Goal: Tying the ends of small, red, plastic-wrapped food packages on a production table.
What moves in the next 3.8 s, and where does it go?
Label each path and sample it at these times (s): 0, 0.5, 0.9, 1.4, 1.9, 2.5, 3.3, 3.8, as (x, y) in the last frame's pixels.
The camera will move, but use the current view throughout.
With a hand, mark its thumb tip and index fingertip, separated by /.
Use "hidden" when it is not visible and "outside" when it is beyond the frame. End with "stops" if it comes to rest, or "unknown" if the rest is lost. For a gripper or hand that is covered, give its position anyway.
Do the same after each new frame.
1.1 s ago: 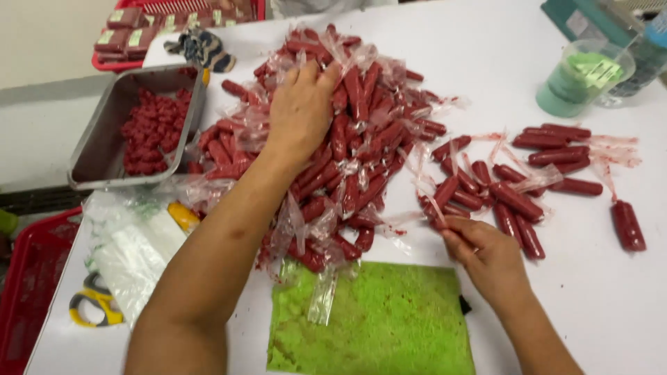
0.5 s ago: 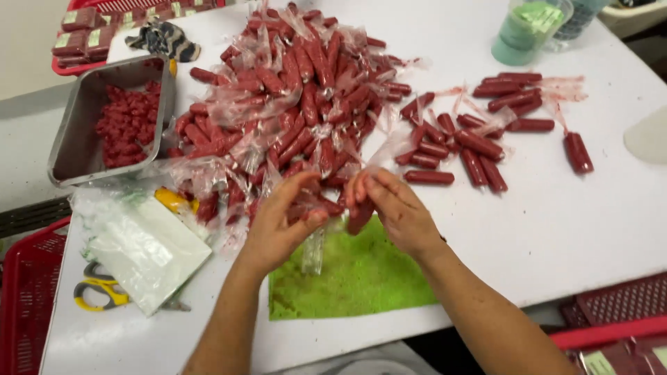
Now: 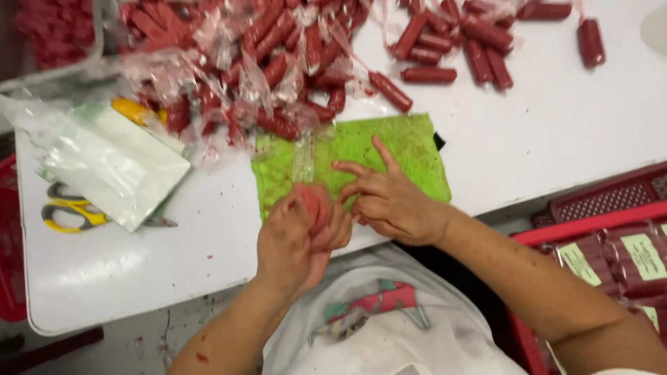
red plastic-wrapped sausage: (311, 208) (348, 233) (340, 315) (344, 202) (331, 206) (439, 33) (450, 54) (450, 54)
left hand: (296, 192)/(315, 235) (338, 286)/(339, 308) (346, 268)/(348, 269) (333, 193)/(333, 198) (363, 206)/(323, 182) outside (351, 131)/(370, 117) (371, 199)/(368, 196)
right hand: (361, 220)/(359, 220) (350, 278)/(342, 278) (372, 272)/(379, 292) (350, 196)/(347, 202) (336, 193)/(338, 177) (412, 70)/(416, 38) (350, 149)/(341, 167) (456, 183)/(453, 118)

